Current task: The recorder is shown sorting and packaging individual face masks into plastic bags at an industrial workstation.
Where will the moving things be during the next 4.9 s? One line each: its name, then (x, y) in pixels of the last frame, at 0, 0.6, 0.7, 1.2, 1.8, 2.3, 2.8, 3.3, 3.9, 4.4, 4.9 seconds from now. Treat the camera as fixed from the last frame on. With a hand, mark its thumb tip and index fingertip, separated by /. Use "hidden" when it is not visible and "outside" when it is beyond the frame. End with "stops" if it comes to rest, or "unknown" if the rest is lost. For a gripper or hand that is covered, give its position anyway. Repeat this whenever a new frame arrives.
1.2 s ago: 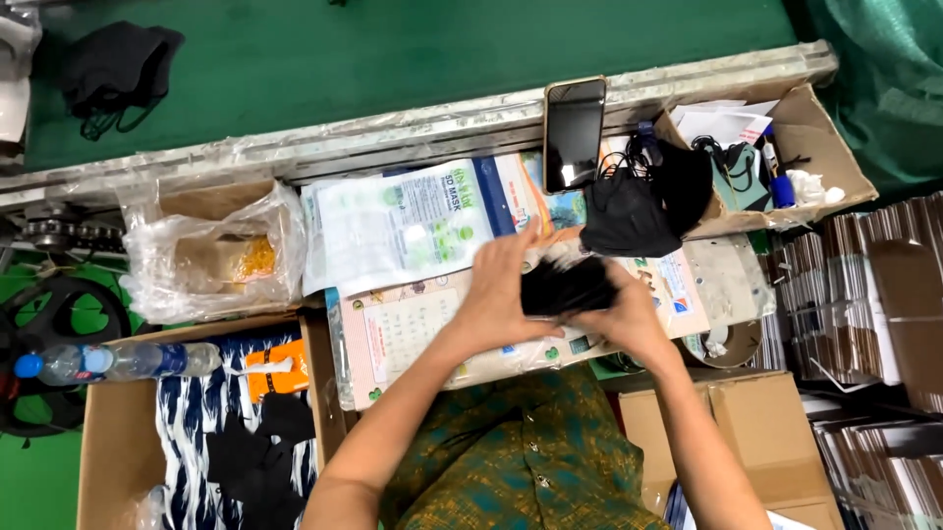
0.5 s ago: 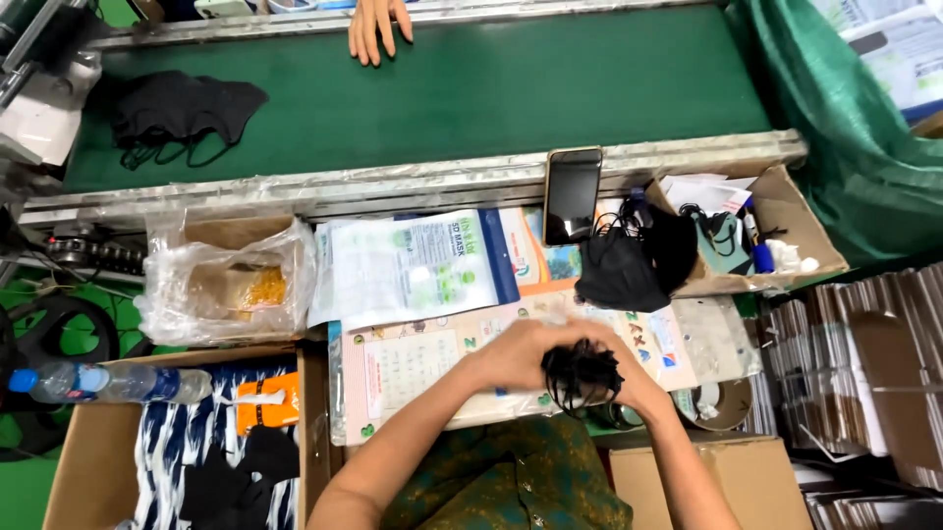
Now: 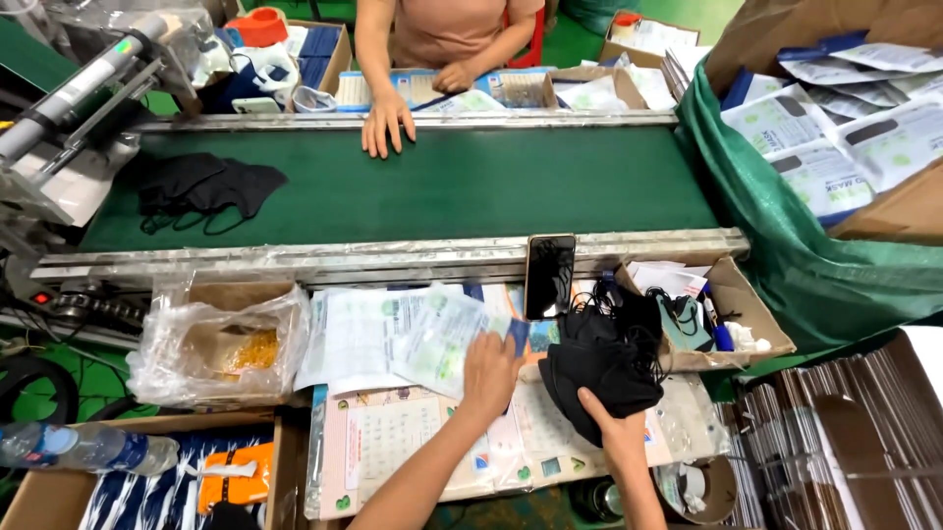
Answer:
stack of black face masks: (600, 381) (563, 373) (557, 370) hidden hidden hidden hidden hidden hidden hidden hidden
white printed plastic mask bag with blue top: (458, 340) (485, 340) (464, 356) (529, 430) (534, 430) (566, 446) (547, 414) (651, 230) hidden hidden hidden
left hand: (515, 355)/(506, 342) (509, 347)/(509, 332) (517, 352)/(516, 313) (549, 399)/(542, 340) (555, 406)/(557, 383) (584, 424)/(579, 417) (542, 380)/(548, 372) (481, 327)/(448, 269) (515, 397)/(515, 379) (512, 403)/(519, 388) (507, 409)/(514, 397)
right hand: (581, 394)/(596, 370) (553, 384)/(567, 360) (548, 385)/(564, 358) (560, 415)/(574, 406) (576, 413)/(579, 383) (600, 428)/(600, 417) (597, 410)/(602, 401) (729, 274)/(710, 279) (611, 365)/(617, 351) (582, 365)/(584, 350) (539, 378)/(537, 375)

